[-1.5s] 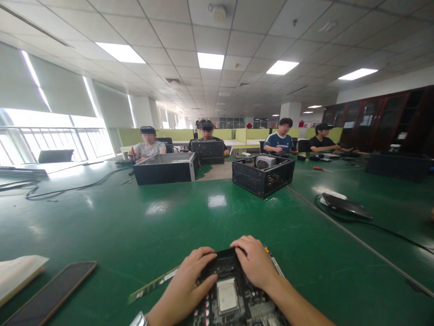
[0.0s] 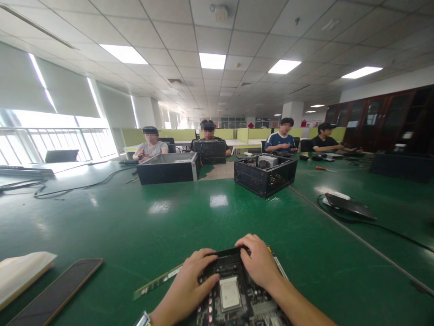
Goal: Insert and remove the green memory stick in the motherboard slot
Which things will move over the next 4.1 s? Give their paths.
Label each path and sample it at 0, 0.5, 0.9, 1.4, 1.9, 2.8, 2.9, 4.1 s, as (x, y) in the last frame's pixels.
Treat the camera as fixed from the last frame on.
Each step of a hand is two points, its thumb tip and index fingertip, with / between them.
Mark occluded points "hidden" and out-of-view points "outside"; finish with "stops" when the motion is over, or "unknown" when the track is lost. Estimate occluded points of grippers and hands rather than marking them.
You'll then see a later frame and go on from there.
black motherboard: (241, 293) (241, 295) (241, 294) (241, 294) (245, 291) (278, 218) (277, 218) (244, 287)
dark green memory stick: (226, 252) (226, 253) (226, 253) (226, 253) (263, 206) (263, 206) (263, 206) (227, 251)
green memory stick with white label: (161, 280) (161, 280) (161, 280) (161, 280) (164, 276) (169, 271) (169, 272) (158, 282)
left hand: (215, 277)/(220, 260) (213, 271)/(217, 261) (213, 271)/(217, 260) (213, 271)/(217, 261) (190, 273)/(197, 256) (177, 267)/(184, 260) (175, 269)/(182, 261) (213, 281)/(216, 270)
right hand: (246, 249)/(236, 249) (245, 251)/(236, 250) (245, 251)/(237, 250) (247, 252)/(238, 251) (205, 315)/(200, 296) (270, 240)/(259, 231) (272, 237)/(265, 227) (244, 250)/(239, 242)

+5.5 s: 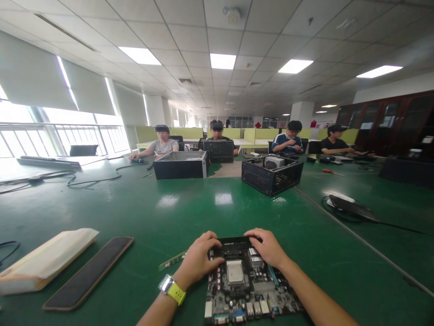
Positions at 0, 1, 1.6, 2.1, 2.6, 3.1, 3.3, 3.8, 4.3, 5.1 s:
black motherboard: (248, 276) (247, 276) (247, 276) (247, 276) (247, 276) (257, 269) (280, 235) (297, 219) (261, 266) (253, 279)
left hand: (221, 261)/(222, 250) (221, 259)/(220, 252) (221, 260)/(219, 252) (220, 260)/(219, 250) (214, 241)/(214, 237) (195, 246)/(193, 241) (193, 247)/(193, 243) (192, 252)/(195, 249) (200, 246)/(202, 240) (220, 260)/(223, 253)
right hand: (251, 239)/(244, 238) (251, 239)/(244, 237) (250, 239)/(243, 236) (250, 239)/(244, 239) (248, 237)/(244, 232) (207, 299)/(211, 270) (246, 241)/(248, 237) (278, 226)/(280, 232) (241, 292)/(232, 290) (251, 242)/(248, 244)

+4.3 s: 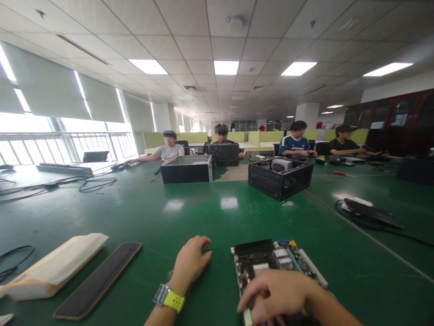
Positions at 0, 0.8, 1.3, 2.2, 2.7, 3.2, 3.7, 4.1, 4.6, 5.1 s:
black motherboard: (277, 276) (268, 290) (268, 290) (277, 278) (312, 226) (257, 290) (254, 295) (254, 296) (253, 296) (260, 288)
dark green memory stick: (254, 246) (246, 251) (246, 252) (251, 246) (251, 246) (251, 246) (232, 257) stops
green memory stick with white label: (191, 263) (188, 266) (188, 266) (193, 261) (192, 261) (202, 247) (203, 248) (206, 258) (206, 251) (197, 245)
left hand: (209, 252)/(211, 246) (231, 269)/(234, 261) (231, 266)/(234, 261) (198, 259)/(202, 251) (199, 256)/(198, 255) (207, 242)/(208, 246) (217, 246)/(212, 250) (219, 257)/(217, 261) (220, 247)/(216, 250) (211, 237)/(205, 247)
right hand: (256, 306)/(246, 302) (263, 249)/(260, 251) (264, 250)/(261, 253) (231, 312)/(237, 307) (286, 233)/(286, 237) (246, 292)/(232, 281) (252, 255)/(247, 252) (254, 250)/(250, 254) (253, 249)/(250, 247) outside/(218, 322)

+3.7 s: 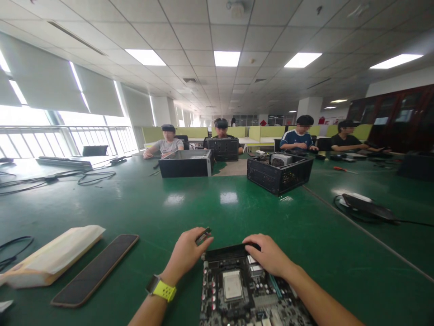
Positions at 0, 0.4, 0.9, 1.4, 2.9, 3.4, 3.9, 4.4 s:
black motherboard: (247, 287) (247, 288) (246, 288) (254, 280) (257, 286) (257, 286) (257, 286) (264, 280)
dark green memory stick: (227, 250) (229, 250) (229, 248) (229, 248) (235, 245) stops
green memory stick with white label: (197, 241) (199, 251) (200, 244) (192, 239) hidden hidden (207, 249) (200, 241)
left hand: (212, 239)/(208, 244) (214, 250)/(211, 254) (215, 240)/(211, 243) (207, 231)/(201, 240) (218, 262)/(221, 244) (219, 248)/(222, 250) (222, 249)/(223, 248) (214, 234)/(214, 239)
right hand: (247, 248)/(242, 246) (249, 244)/(245, 248) (248, 242)/(245, 241) (205, 323)/(212, 312) (255, 243)/(250, 242) (255, 245)/(248, 246) (249, 245)/(246, 239) (214, 317)/(219, 309)

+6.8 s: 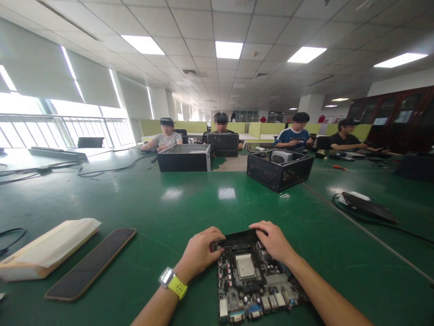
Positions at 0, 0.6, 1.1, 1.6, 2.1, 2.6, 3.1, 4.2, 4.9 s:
black motherboard: (259, 272) (259, 272) (259, 273) (261, 272) (273, 249) (280, 233) (258, 268) stops
green memory stick with white label: (210, 245) (210, 245) (210, 245) (202, 237) (200, 236) (203, 238) hidden hidden hidden
left hand: (221, 249)/(227, 243) (221, 251)/(226, 245) (221, 250)/(225, 243) (214, 230)/(216, 227) (212, 229)/(214, 228) (215, 233)/(217, 233) (221, 250)/(222, 246) (220, 249)/(227, 239) (220, 249)/(227, 239)
right hand: (258, 231)/(249, 229) (256, 233)/(248, 230) (256, 234)/(248, 230) (230, 269)/(235, 265) (235, 266)/(238, 268) (249, 255)/(254, 260) (257, 230)/(253, 222) (256, 232)/(250, 228) (256, 232)/(251, 230)

